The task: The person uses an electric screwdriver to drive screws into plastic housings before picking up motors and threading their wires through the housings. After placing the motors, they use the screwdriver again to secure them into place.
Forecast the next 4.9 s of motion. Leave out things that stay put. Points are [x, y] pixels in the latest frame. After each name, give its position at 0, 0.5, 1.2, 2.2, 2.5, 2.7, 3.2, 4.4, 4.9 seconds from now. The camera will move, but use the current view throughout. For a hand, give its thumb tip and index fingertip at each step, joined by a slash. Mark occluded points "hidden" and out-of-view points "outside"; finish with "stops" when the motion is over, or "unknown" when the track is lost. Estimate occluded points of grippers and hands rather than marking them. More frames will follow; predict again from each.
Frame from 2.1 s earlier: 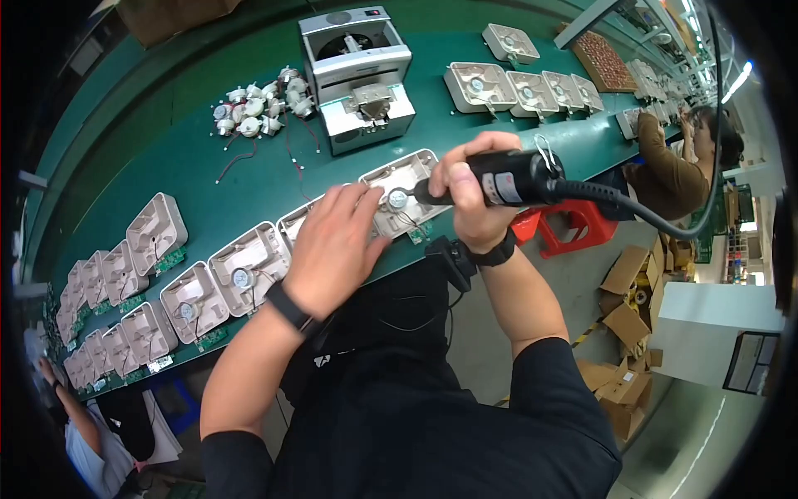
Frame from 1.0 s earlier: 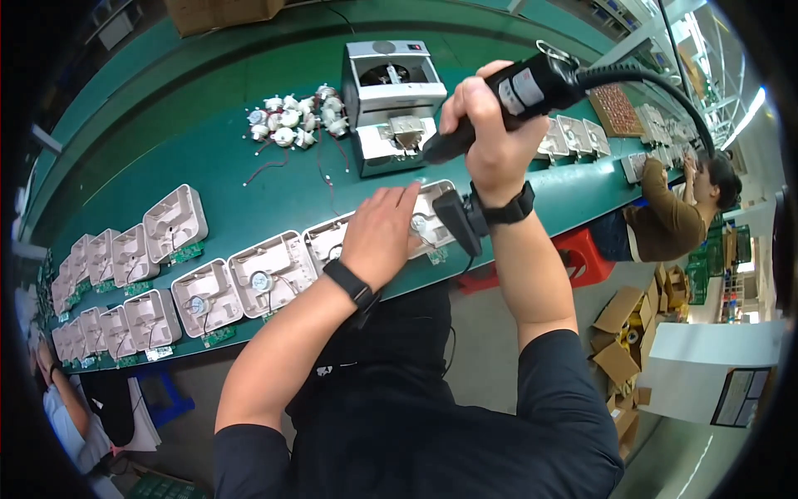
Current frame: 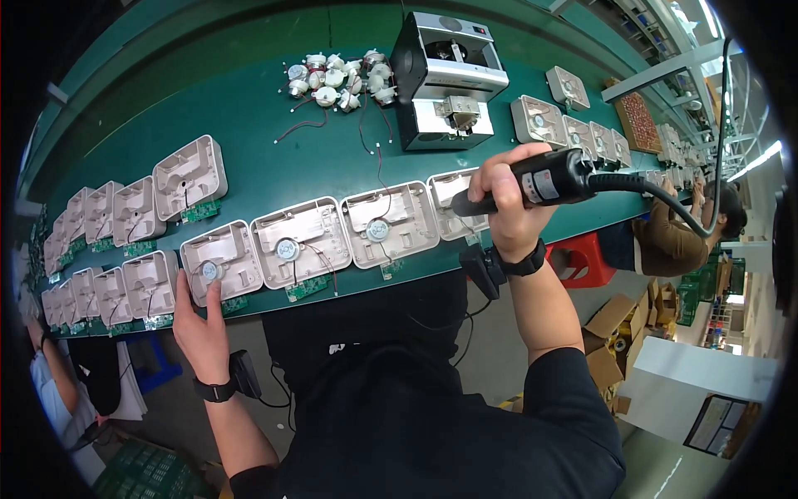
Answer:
black electric screwdriver: [529, 182] [569, 135] [554, 198] [563, 87] [575, 121] [561, 190] [515, 185] [533, 192] [536, 211]
beige plastic housing with motor: [454, 205] [494, 181] [522, 185] stops
beige plastic housing with motor: [389, 225] [424, 220] [456, 205] stops
beige plastic housing with motor: [301, 243] [334, 232] [381, 229] [381, 229] [381, 229] [381, 229] [381, 229] [437, 206] [442, 205]
beige plastic housing with motor: [221, 263] [249, 251] [265, 249] [284, 233] [285, 235] [286, 234] [288, 236] [349, 219] [335, 220]
left hand: [211, 286]/[181, 272] [233, 275]/[206, 257] [248, 259]/[223, 240] [267, 242]/[237, 220] [268, 243]/[242, 220] [270, 241]/[250, 216] [272, 243]/[253, 217] [337, 230]/[303, 198] [424, 223]/[423, 198]
right hand: [496, 174]/[510, 156] [542, 113]/[549, 98] [525, 181]/[535, 160] [548, 56]/[546, 58] [544, 95]/[543, 93] [535, 166]/[545, 144] [480, 172]/[493, 152] [498, 182]/[513, 155] [498, 197]/[518, 172]

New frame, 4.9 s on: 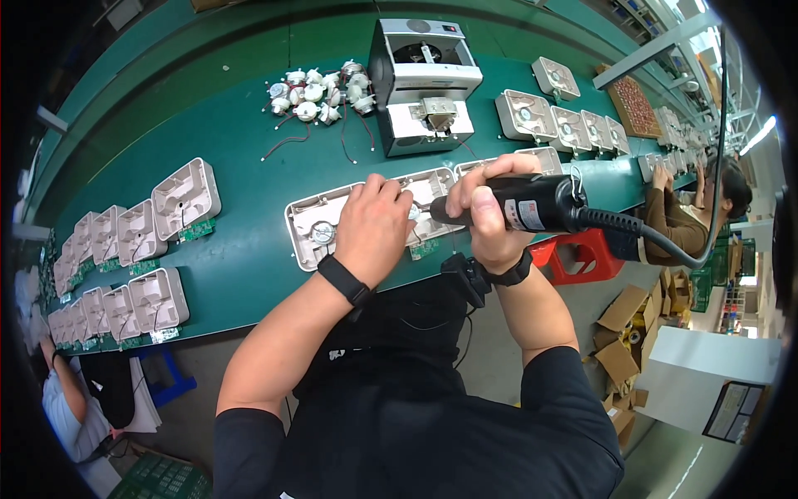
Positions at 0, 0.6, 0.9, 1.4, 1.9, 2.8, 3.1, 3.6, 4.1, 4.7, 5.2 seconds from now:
black electric screwdriver: [514, 203] [491, 166] [533, 73] [482, 180] [453, 196] [506, 142] [445, 192] [435, 188] [467, 234] [509, 278] [573, 110]
beige plastic housing with motor: [424, 206] [422, 208] [415, 207] [415, 207] [415, 207] [445, 205] [447, 204] [451, 203] stops
beige plastic housing with motor: [324, 227] [324, 227] [324, 227] [339, 226] [339, 228] [364, 223] stops
left hand: [411, 225]/[408, 200] [408, 224]/[405, 199] [345, 215]/[324, 175] [320, 241]/[292, 208] [322, 240]/[296, 206] [351, 237]/[318, 202] [355, 236]/[322, 203] [353, 236]/[320, 202] [324, 272]/[311, 243] [304, 273]/[305, 267] [303, 268]/[298, 257]
right hand: [472, 192]/[492, 165] [458, 154]/[470, 140] [504, 52]/[511, 45] [441, 172]/[452, 141] [403, 191]/[420, 169] [466, 122]/[476, 101] [382, 192]/[402, 158] [375, 196]/[393, 163] [436, 237]/[447, 183] [510, 296]/[518, 219] [558, 81]/[554, 68]

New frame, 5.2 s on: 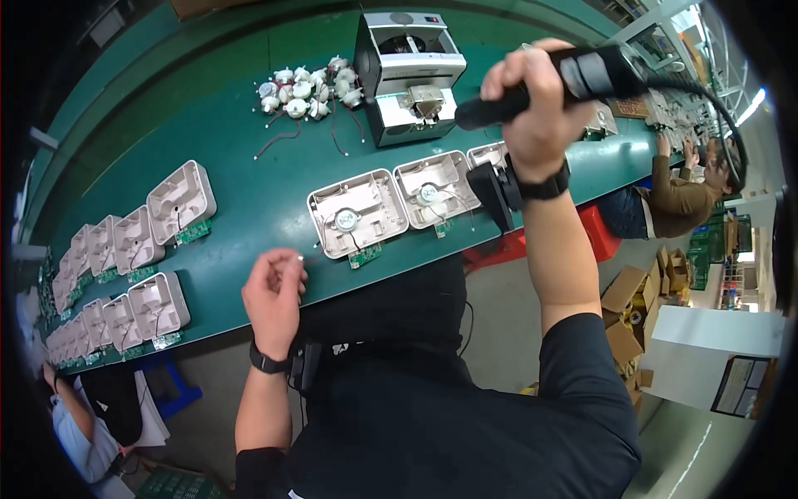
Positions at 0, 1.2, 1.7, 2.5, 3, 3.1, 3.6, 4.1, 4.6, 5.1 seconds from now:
black electric screwdriver: [555, 85] [411, 173] [504, 47] [394, 171] [475, 175] [552, 137] [456, 52] [474, 86] stops
beige plastic housing with motor: [555, 156] [555, 156] [555, 156] [555, 156] [555, 156] [555, 156] [555, 156] [555, 156] [592, 141] [610, 114]
beige plastic housing with motor: [489, 162] [489, 162] [489, 162] [489, 162] [489, 162] [489, 162] [489, 162] [489, 162] [567, 157] [592, 118]
beige plastic housing with motor: [436, 188] [436, 188] [436, 188] [436, 188] [436, 188] [436, 188] [436, 188] [436, 188] [520, 186] [562, 128]
beige plastic housing with motor: [358, 213] [351, 215] [380, 206] [363, 210] [370, 206] [379, 204] [372, 207] [366, 206] [460, 211] [519, 132]
left hand: [301, 262]/[295, 251] [348, 224]/[321, 191] [367, 219]/[335, 183] [376, 223]/[339, 177] [372, 226]/[335, 179] [373, 226]/[336, 177] [352, 241]/[316, 181] [349, 254]/[316, 182] [457, 252]/[426, 188] [524, 158]/[506, 108]
right hand: [538, 58]/[534, 47] [369, 176]/[382, 148] [479, 32]/[483, 22] [345, 185]/[363, 155] [413, 170]/[426, 140] [518, 107]/[521, 98] [448, 30]/[452, 37] [511, 122]/[520, 107] [569, 160]/[572, 151] [597, 127]/[600, 115]

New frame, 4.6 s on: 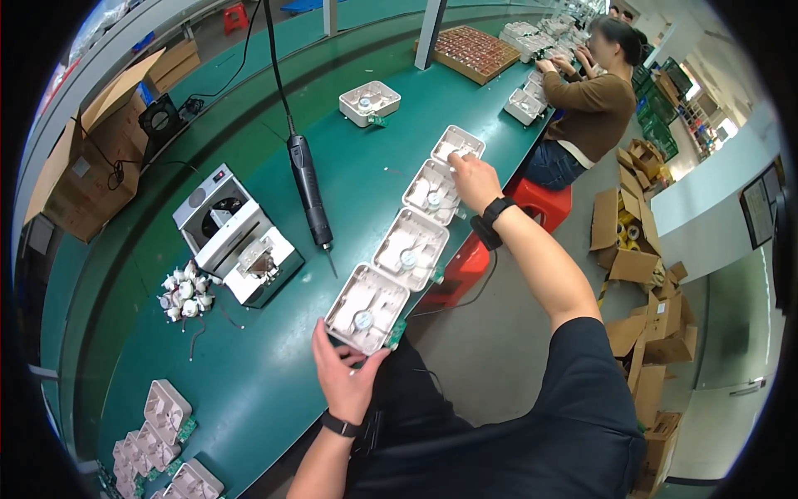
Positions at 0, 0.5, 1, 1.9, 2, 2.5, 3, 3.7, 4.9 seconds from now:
beige plastic housing with motor: [458, 147] [468, 97] [463, 101] stops
beige plastic housing with motor: [434, 191] [451, 117] stops
beige plastic housing with motor: [410, 248] [430, 149] [423, 143] stops
beige plastic housing with motor: [368, 309] [392, 183] [382, 178] stops
beige plastic housing with circuit board: [193, 483] [193, 483] [193, 483] [193, 483] [198, 477] [258, 423] [343, 306] [341, 307] [293, 356]
beige plastic housing with circuit board: outside outside outside outside outside [230, 460] [274, 400] [292, 380] [292, 380]
beige plastic housing with circuit board: outside outside outside outside outside [201, 479] [233, 430] [239, 415] [239, 415]
beige plastic housing with circuit board: hidden hidden hidden outside outside outside [197, 475] [211, 449] [219, 444]
handful of small white motors: hidden hidden hidden hidden hidden hidden hidden [173, 301] [171, 333]
left hand: [379, 352]/[319, 317] [401, 217]/[352, 184] [260, 404]/[228, 390] outside outside [209, 489]/[202, 487] [222, 456]/[213, 455] [249, 467]/[233, 460] [181, 346]/[167, 311]
right hand: [454, 175]/[453, 163] [472, 112]/[467, 98] [416, 195]/[407, 177] [223, 473]/[217, 448] [224, 471]/[218, 445] [299, 398]/[298, 375] [364, 307]/[365, 300] [370, 289]/[377, 283] [333, 423]/[325, 405]

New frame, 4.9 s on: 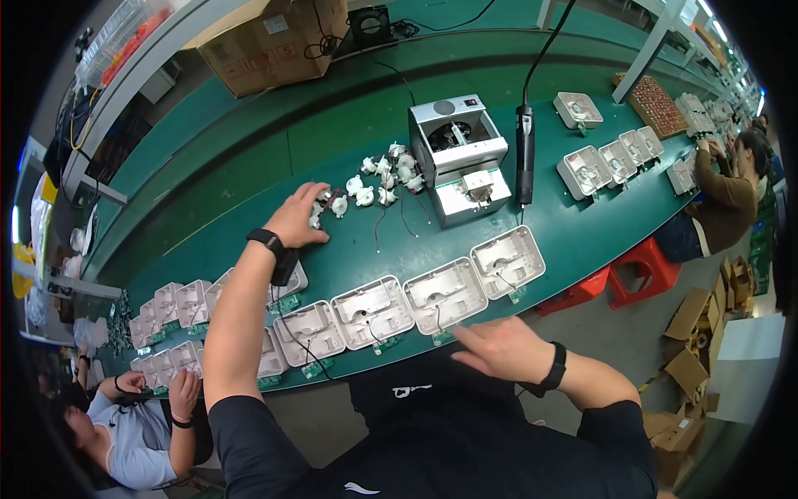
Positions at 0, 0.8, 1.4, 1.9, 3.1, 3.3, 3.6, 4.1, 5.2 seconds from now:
small white motor with wires: hidden hidden hidden hidden [390, 300] [398, 309] [406, 294] [418, 309] [511, 288]
handful of small white motors: [318, 210] [280, 219] [328, 228] [338, 264] [383, 289] [387, 294] [399, 304] [430, 326] [440, 338]
left hand: [324, 225]/[326, 188] [250, 203]/[269, 184] [303, 206]/[324, 201] [309, 243]/[328, 240] [373, 285]/[373, 263] [374, 283]/[379, 263] [383, 290]/[395, 269] [410, 319]/[434, 297] [461, 347]/[462, 320]
right hand: [462, 355]/[467, 335] [337, 200]/[340, 192] [328, 204]/[302, 184] [356, 266]/[333, 246] [403, 310]/[385, 289] [412, 314]/[395, 294] [423, 297]/[407, 277] [441, 317]/[429, 303] [520, 299]/[518, 283]

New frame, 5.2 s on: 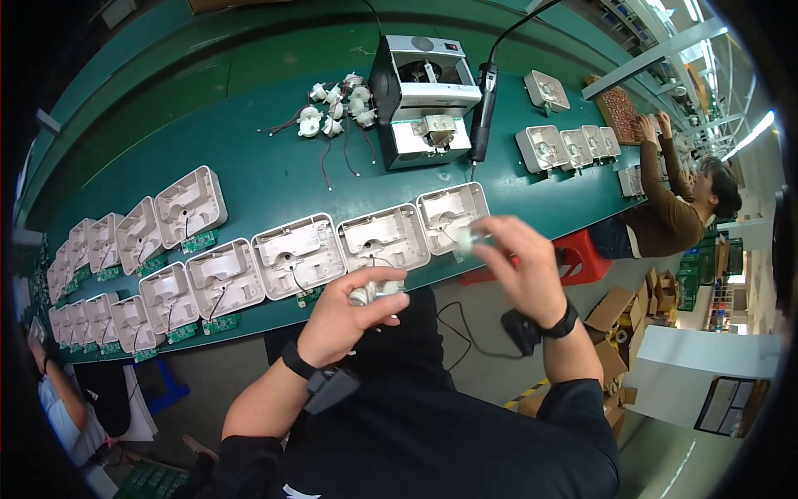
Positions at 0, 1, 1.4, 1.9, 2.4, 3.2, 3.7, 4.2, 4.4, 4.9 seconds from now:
small white motor with wires: [465, 242] [445, 221] stops
small white motor with wires: hidden [384, 293] [384, 300] [409, 300] [400, 309] [376, 256] [373, 249] [371, 249] [371, 249] [355, 258]
handful of small white motors: [375, 292] [358, 293] [354, 304] [338, 299] [325, 317] [363, 320] [360, 318] [323, 332] [292, 333] [306, 327]
left hand: [401, 303]/[402, 273] [373, 297]/[381, 266] [389, 320]/[380, 276] [372, 310]/[371, 274] [366, 322]/[369, 327] [395, 312]/[404, 318] [391, 308]/[401, 317] [341, 334]/[349, 314] [308, 336]/[309, 302] [325, 335]/[312, 299]
right hand: [472, 256]/[472, 238] [448, 270]/[449, 244] [400, 317]/[384, 285] [418, 310]/[404, 281] [410, 316]/[398, 291] [389, 267]/[380, 246] [391, 262]/[374, 251] [396, 260]/[376, 250] [402, 262]/[379, 250] [388, 297]/[364, 276]

